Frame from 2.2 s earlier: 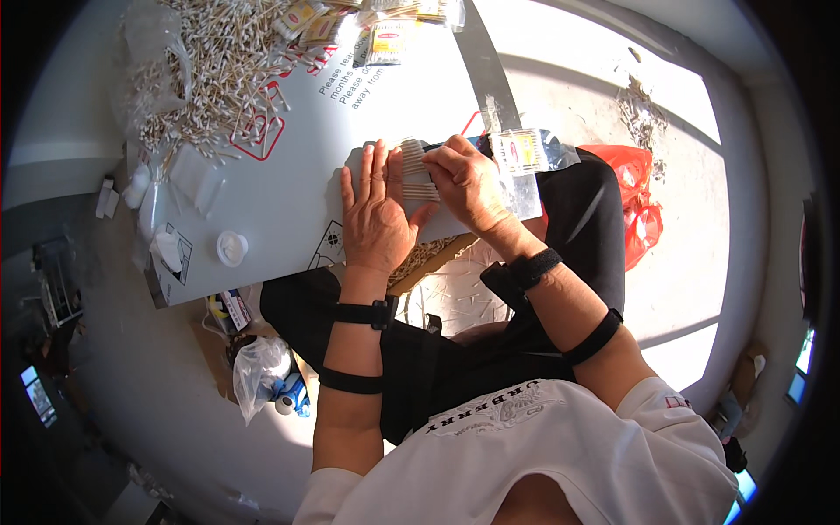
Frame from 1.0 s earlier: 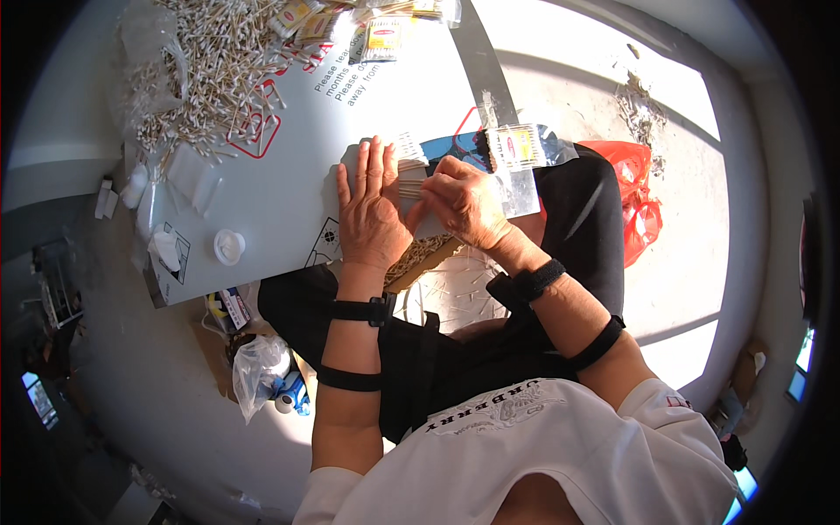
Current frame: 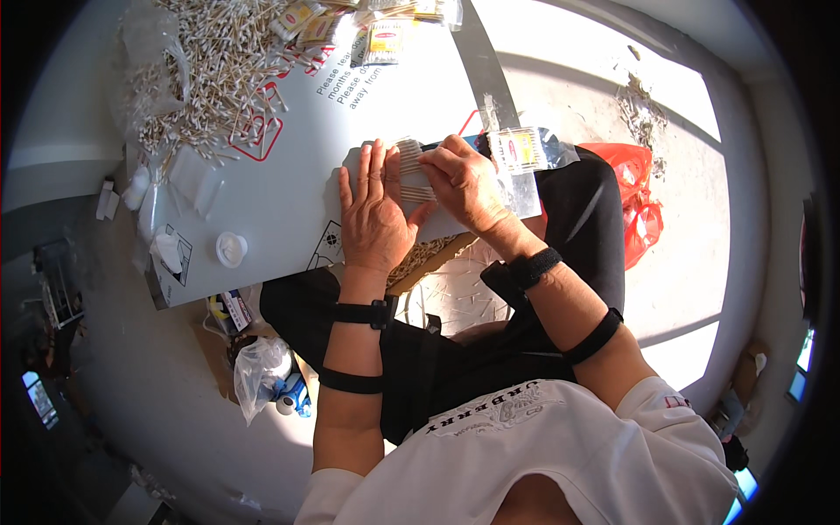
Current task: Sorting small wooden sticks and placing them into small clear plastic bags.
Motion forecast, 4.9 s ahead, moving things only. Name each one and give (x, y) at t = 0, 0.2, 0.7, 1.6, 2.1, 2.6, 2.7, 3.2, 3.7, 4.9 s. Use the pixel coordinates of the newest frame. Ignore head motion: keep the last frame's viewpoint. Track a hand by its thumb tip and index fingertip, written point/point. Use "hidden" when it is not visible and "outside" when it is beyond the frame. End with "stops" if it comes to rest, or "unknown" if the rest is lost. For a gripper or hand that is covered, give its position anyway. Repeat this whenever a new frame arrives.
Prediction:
row of wooden cotton swabs: (413, 175) (414, 174) (414, 174) (412, 176) (409, 181) (409, 173) (406, 175) (442, 159) (440, 166) hidden
pair of wooden cotton swabs: hidden hidden hidden (401, 140) (379, 124) stops
right hand: (425, 166)/(424, 161) (426, 166)/(425, 162) (425, 162)/(423, 157) (415, 148)/(414, 147) (425, 130)/(420, 119) (441, 150)/(430, 129) (438, 151)/(427, 129) (461, 133)/(451, 114) (450, 185)/(434, 137) (535, 122)/(536, 110)

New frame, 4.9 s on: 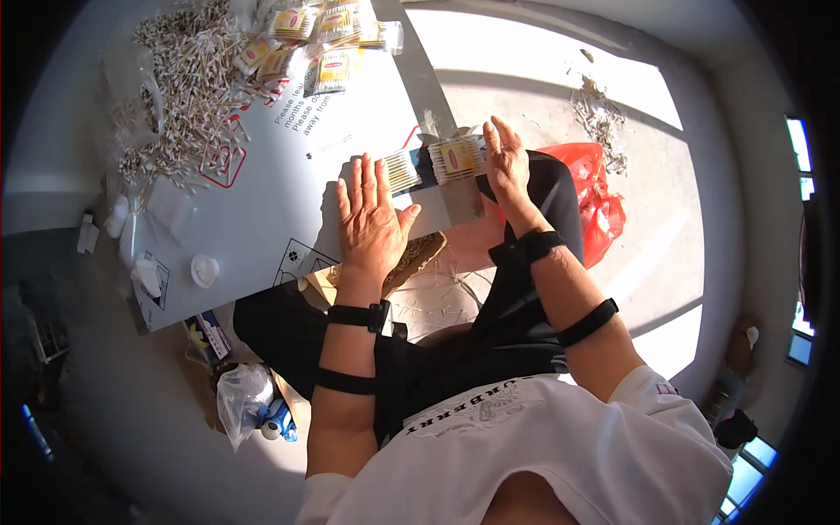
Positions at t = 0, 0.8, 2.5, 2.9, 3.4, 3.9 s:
clear plastic swab bag with yellow label: (461, 157) (456, 162) (447, 166) stops
right hand: (478, 131)/(480, 121) (466, 126)/(465, 141) (467, 135)/(460, 143) stops

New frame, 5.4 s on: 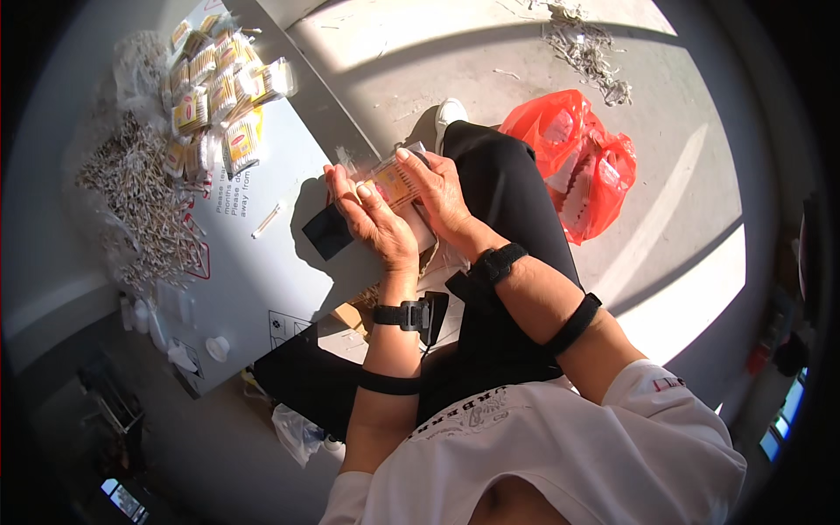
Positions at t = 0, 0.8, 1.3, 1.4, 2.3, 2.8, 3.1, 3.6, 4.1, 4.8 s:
pair of wooden cotton swabs: (266, 220) (266, 220) (266, 220) (266, 220) (266, 220) (266, 220) (266, 220) (266, 220) (266, 220) (283, 249)
left hand: (359, 186)/(338, 166) (340, 195)/(328, 170) (340, 193)/(325, 170) (338, 195)/(324, 171) (340, 195)/(326, 172) (341, 194)/(326, 172) (339, 195)/(324, 171) (344, 194)/(329, 172) (312, 218)/(293, 205) (207, 253)/(200, 257)
right hand: (393, 160)/(394, 169) (407, 145)/(406, 166) (413, 156)/(413, 173) (416, 163)/(418, 179) (422, 183)/(430, 183) (425, 185)/(430, 185) (425, 191)/(426, 186) (387, 167)/(394, 162) (421, 145)/(434, 125) (299, 240)/(296, 236)

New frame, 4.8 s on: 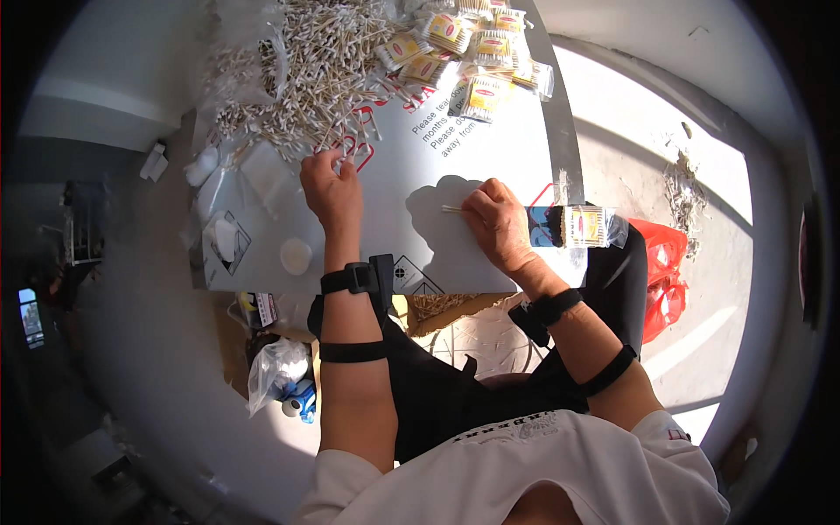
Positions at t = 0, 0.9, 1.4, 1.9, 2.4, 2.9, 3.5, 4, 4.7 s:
pair of wooden cotton swabs: (457, 209) (461, 228) stops
wooden cotton swab: hidden (436, 182) (431, 200) (455, 210) stops
left hand: (352, 155)/(341, 153) (422, 194)/(416, 196) (383, 173)/(380, 172) (353, 179)/(348, 172) (350, 163)/(347, 151) (389, 201)/(383, 200) (340, 160)/(335, 161) (373, 158)/(368, 157) (379, 147)/(372, 145)
right hand: (470, 211)/(472, 206) (469, 232)/(470, 218) (452, 190)/(451, 191) (471, 219)/(473, 202) (472, 225)/(472, 209) stops

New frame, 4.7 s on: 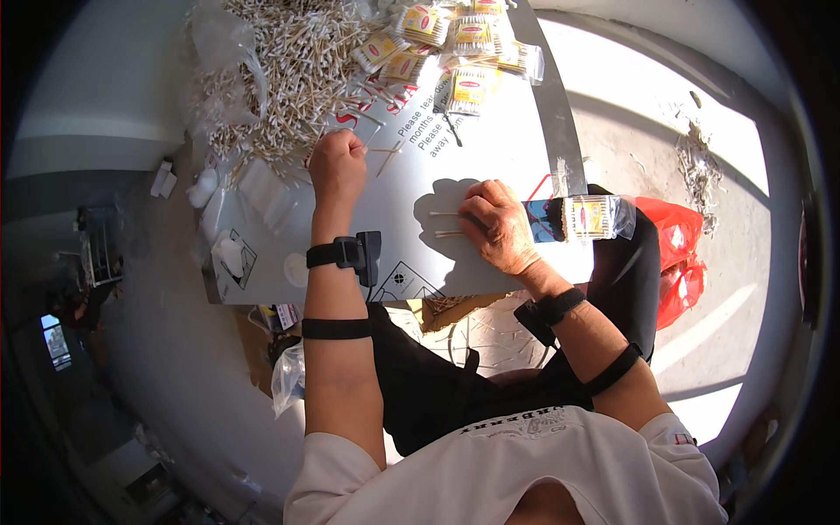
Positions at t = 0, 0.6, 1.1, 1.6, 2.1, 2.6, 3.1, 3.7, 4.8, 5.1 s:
small bunch of wooden cotton swabs: hidden hidden hidden hidden hidden (411, 161) (376, 166) stops
left hand: (369, 152)/(361, 152) (387, 172)/(382, 168) (410, 268)/(407, 263) (437, 137)/(444, 129) (442, 144)/(449, 122) (403, 183)/(395, 177) (407, 193)/(401, 190) (410, 196)/(402, 189) (417, 192)/(412, 183) (416, 189)/(413, 182)
right hand: (467, 224)/(467, 212) (466, 222)/(466, 212) (467, 224)/(468, 213) (464, 226)/(465, 215) (466, 227)/(466, 214) (444, 170)/(452, 157) (413, 109)/(424, 108) (397, 119)/(404, 115) (385, 115)/(387, 99) (375, 126)/(380, 118)

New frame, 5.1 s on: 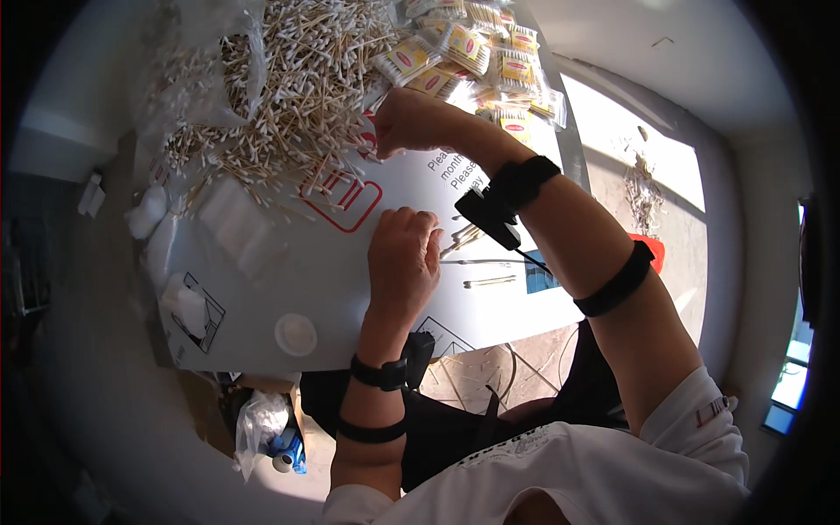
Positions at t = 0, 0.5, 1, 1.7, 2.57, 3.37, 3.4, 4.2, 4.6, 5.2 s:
few wooden cotton swabs: (373, 154) (360, 142) (425, 158) (434, 187) hidden (446, 201) stops
left hand: (436, 230)/(436, 223) (431, 233)/(431, 223) (433, 234)/(432, 224) (408, 225)/(405, 211) (390, 224)/(382, 199) (387, 220)/(387, 216) (386, 222)/(387, 217) (392, 209)/(392, 197) (392, 211)/(388, 203) (393, 216)/(390, 213)
right hand: (382, 151)/(388, 142) (370, 143)/(380, 138) (423, 156)/(422, 150) (457, 181)/(454, 173) (422, 206)/(427, 192) (444, 209)/(452, 214) (450, 238)/(459, 243) (488, 228)/(492, 223) (457, 192)/(460, 182) (493, 252)/(499, 251)

